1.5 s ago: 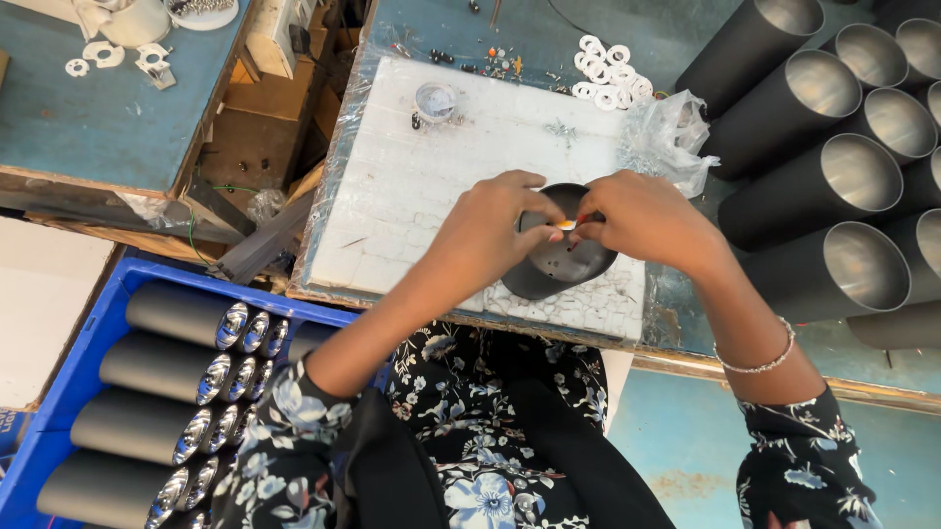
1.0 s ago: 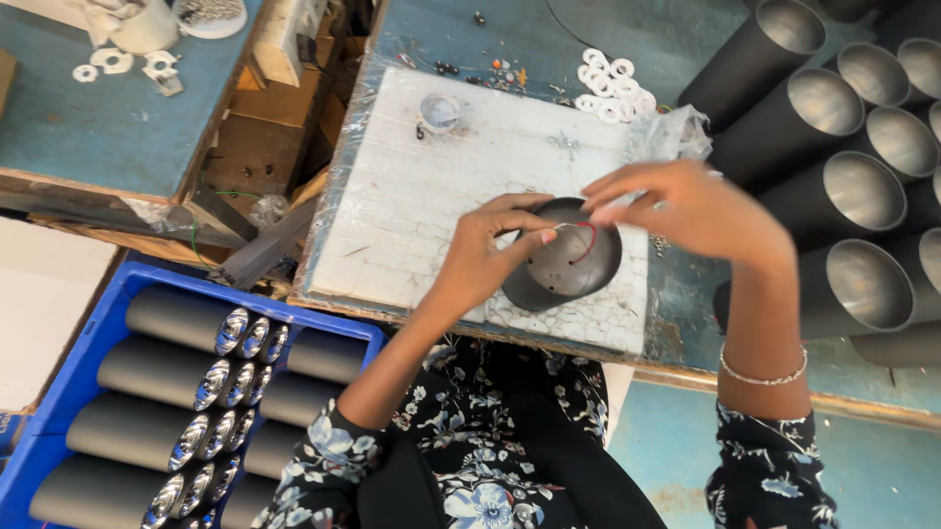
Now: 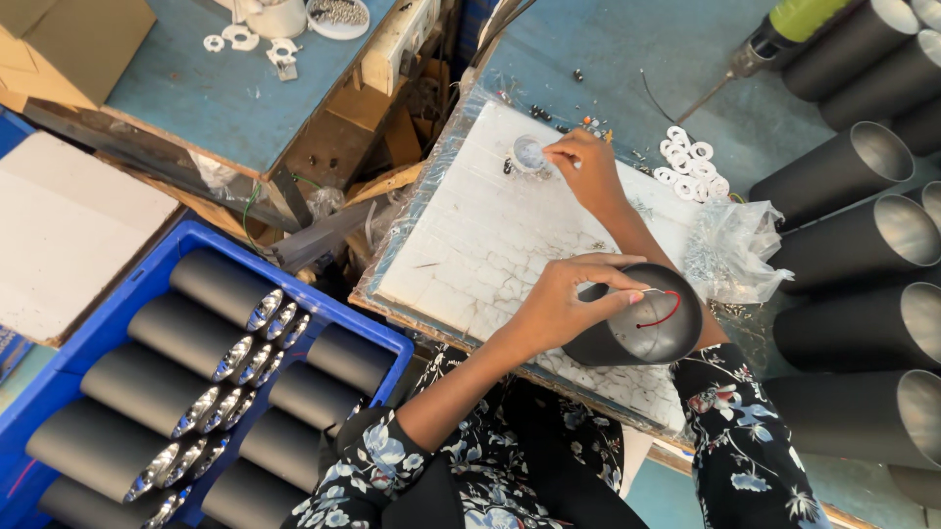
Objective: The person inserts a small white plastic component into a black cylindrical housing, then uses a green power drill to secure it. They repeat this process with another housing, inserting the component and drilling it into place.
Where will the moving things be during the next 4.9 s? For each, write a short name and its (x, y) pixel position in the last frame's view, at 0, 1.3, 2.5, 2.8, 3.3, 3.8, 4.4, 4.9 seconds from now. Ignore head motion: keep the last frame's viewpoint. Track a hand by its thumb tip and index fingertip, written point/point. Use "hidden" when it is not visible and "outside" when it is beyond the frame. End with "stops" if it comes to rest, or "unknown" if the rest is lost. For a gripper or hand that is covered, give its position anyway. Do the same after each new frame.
small white paste applicator stick: (545, 154) (545, 150) (540, 157) (552, 154) (616, 176) (705, 259) (674, 290) (665, 294)
left hand: (632, 301)/(640, 289) (632, 301)/(639, 294) (633, 301)/(641, 294) (635, 302)/(642, 294) (643, 297)/(645, 289) (632, 280)/(633, 294) stops
right hand: (549, 158)/(547, 150) (563, 146)/(557, 143) (559, 155)/(555, 158) (574, 153)/(569, 157) (628, 175)/(623, 179) (743, 270)/(733, 263) (684, 312)/(690, 302) (677, 332)/(675, 310)

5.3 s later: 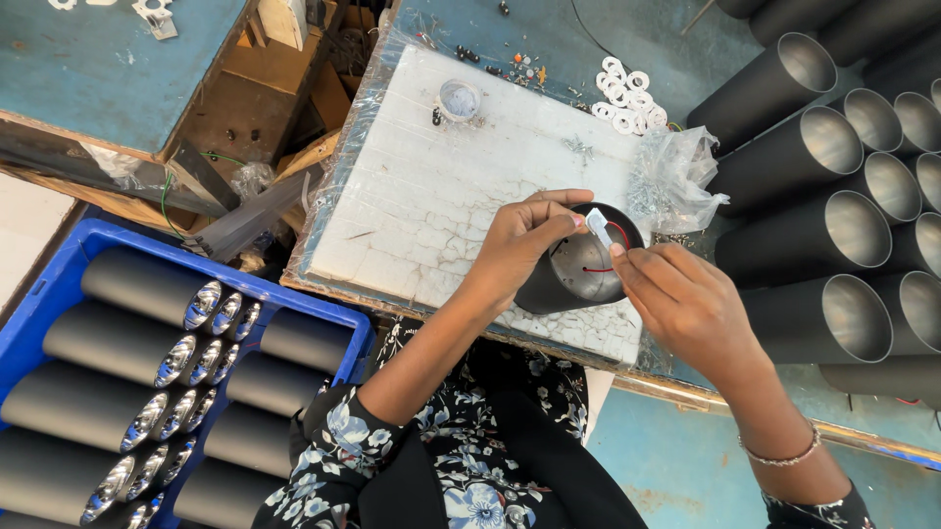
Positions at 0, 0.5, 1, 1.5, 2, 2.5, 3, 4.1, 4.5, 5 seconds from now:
square LED chip with wires: (595, 220) (598, 223) (601, 223) (601, 223) (602, 223) (601, 224) (602, 226) (603, 227) (597, 232) (583, 252)
small white paste applicator stick: (604, 237) (624, 228) (619, 227) (610, 243) (621, 236) (628, 232) (621, 241) (501, 123) (474, 96) (487, 100)
left hand: (574, 223)/(582, 236) (578, 228)/(584, 237) (582, 227)/(587, 237) (580, 226)/(585, 237) (581, 226)/(589, 235) (581, 225)/(589, 238) (579, 227)/(588, 239) (583, 236)/(587, 240) (575, 240)/(580, 235) (563, 257)/(568, 250)
right hand: (624, 271)/(617, 251) (648, 245)/(653, 223) (638, 248)/(646, 238) (633, 277)/(628, 257) (637, 254)/(643, 239) (655, 251)/(661, 242) (635, 266)/(642, 261) (650, 178)/(655, 179) (494, 96)/(488, 88) (642, 231)/(633, 217)

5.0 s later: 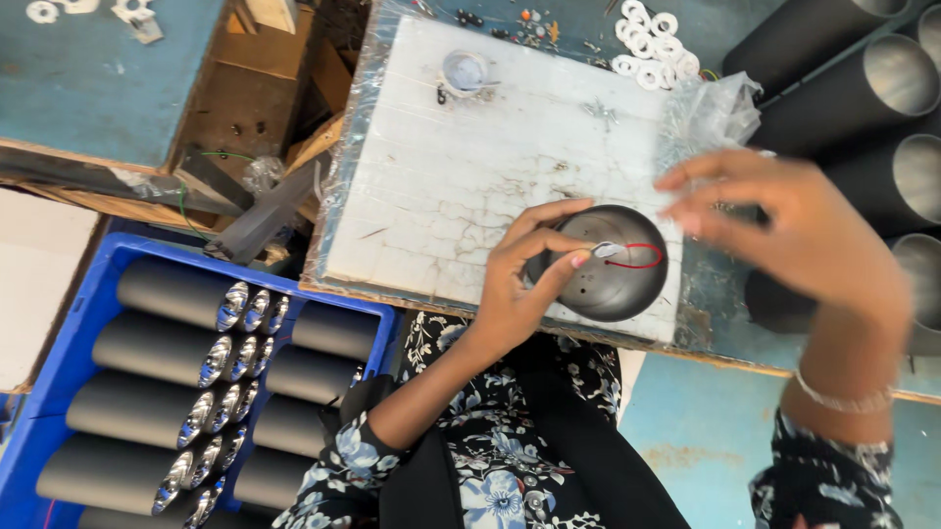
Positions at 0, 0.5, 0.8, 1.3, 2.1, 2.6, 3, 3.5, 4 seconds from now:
black cylindrical housing: (598, 263) (642, 273) (643, 277) (647, 284) (647, 294) stops
square LED chip with wires: (606, 251) (602, 258) (603, 260) (604, 265) (601, 260) (596, 260) (593, 272) (602, 272) (602, 266)
left hand: (583, 259)/(589, 250) (582, 270)/(588, 257) (583, 273)/(588, 261) (581, 279)/(588, 261) (567, 271)/(570, 256) (564, 259)/(574, 249) (567, 290)/(577, 273) (595, 276)/(578, 273) (588, 278)/(581, 261)
right hand: (674, 224)/(663, 205) (648, 280)/(649, 255) (637, 260)/(645, 247) (640, 260)/(637, 248) (637, 271)/(643, 258) (618, 272)/(621, 260) (620, 279)/(623, 271) (624, 279)/(621, 267) (621, 266)/(622, 259)

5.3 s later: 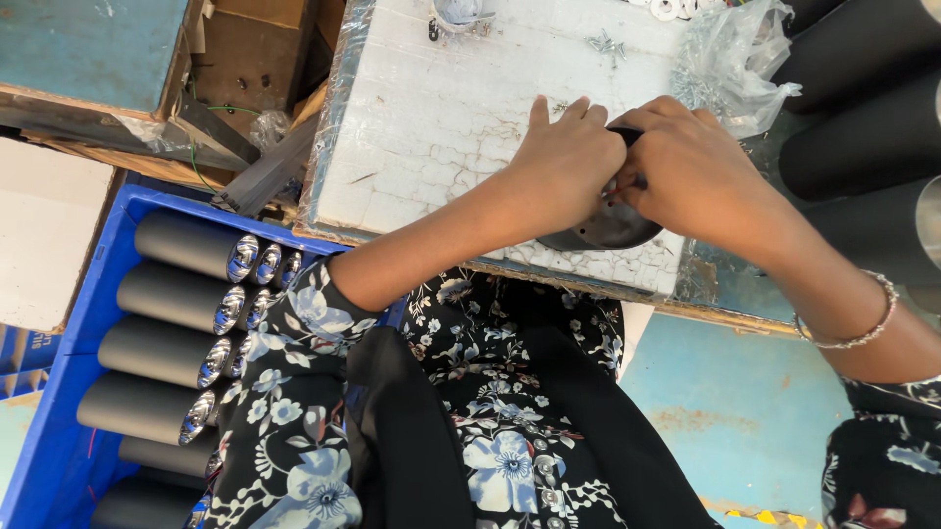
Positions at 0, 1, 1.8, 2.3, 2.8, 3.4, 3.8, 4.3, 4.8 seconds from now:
left hand: (587, 200)/(591, 180) (595, 218)/(588, 197) (577, 203)/(574, 193) (579, 201)/(570, 187) (600, 190)/(585, 177) (581, 191)/(580, 182) (585, 193)/(585, 181) (591, 187)/(587, 179) (587, 197)/(583, 187)
right hand: (630, 193)/(625, 193) (654, 255)/(620, 209) (616, 274)/(614, 219) (611, 275)/(605, 220) (601, 269)/(609, 224) (597, 272)/(603, 222) (590, 279)/(600, 224) (585, 290)/(608, 228) (585, 287)/(606, 231)

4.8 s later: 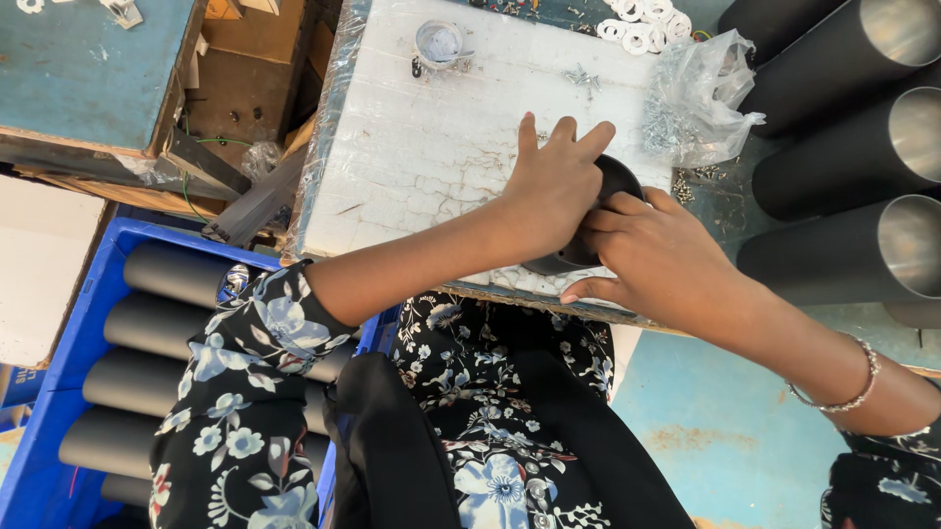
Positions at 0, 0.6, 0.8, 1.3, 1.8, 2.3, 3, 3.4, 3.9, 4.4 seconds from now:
black cylindrical housing: (588, 219) (588, 219) (588, 219) (588, 219) (580, 223) (583, 223) (592, 236) (593, 239) (591, 243) (575, 248)
white plastic ring holder: hidden hidden hidden hidden hidden (644, 32) (656, 220) (664, 258) (614, 250) (574, 249)
left hand: (569, 215)/(564, 204) (571, 215)/(566, 203) (567, 220)/(566, 205) (559, 294)/(533, 155) (574, 289)/(545, 179) (574, 294)/(549, 181) (580, 306)/(556, 189) stops
right hand: (568, 305)/(588, 247) (592, 290)/(589, 243) (596, 289)/(590, 244) (598, 292)/(571, 229) (597, 294)/(569, 242) (636, 44)/(648, 19) (655, 213)/(647, 214) (639, 265)/(644, 226) (631, 273)/(624, 226) (581, 269)/(581, 236)

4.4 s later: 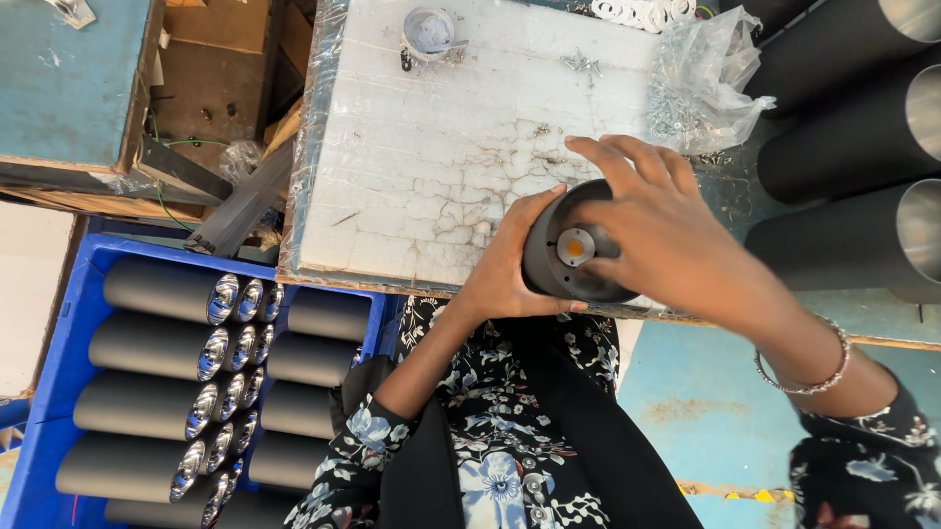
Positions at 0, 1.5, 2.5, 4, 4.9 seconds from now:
black cylindrical housing: (576, 247) (595, 279) (608, 281) (634, 266) (634, 266)
left hand: (581, 309)/(559, 188) (559, 265)/(562, 253) (573, 262)/(566, 255) (582, 247)/(586, 234) (588, 250)/(591, 232)
right hand: (583, 268)/(582, 233) (562, 315)/(564, 264) (564, 316)/(568, 246) (662, 128)/(656, 120) (698, 184)/(706, 176)

